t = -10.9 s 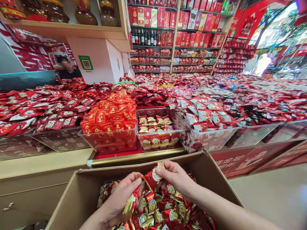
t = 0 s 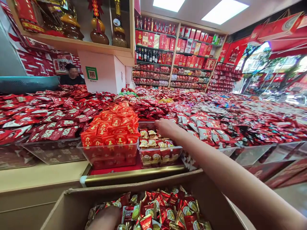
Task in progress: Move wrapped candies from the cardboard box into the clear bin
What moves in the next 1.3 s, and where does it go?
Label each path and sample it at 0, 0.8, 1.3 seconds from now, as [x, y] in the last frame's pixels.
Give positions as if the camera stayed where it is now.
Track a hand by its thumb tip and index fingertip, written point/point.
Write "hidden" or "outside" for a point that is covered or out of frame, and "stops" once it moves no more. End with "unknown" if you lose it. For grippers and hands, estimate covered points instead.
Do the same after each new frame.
red and gold wrapped candy: hidden [145, 207] [142, 216]
left hand: [117, 223]/[121, 226] [144, 205]/[142, 207] [143, 212]/[142, 198]
right hand: [159, 132]/[157, 129] [150, 204]/[152, 209] [151, 225]/[144, 206]

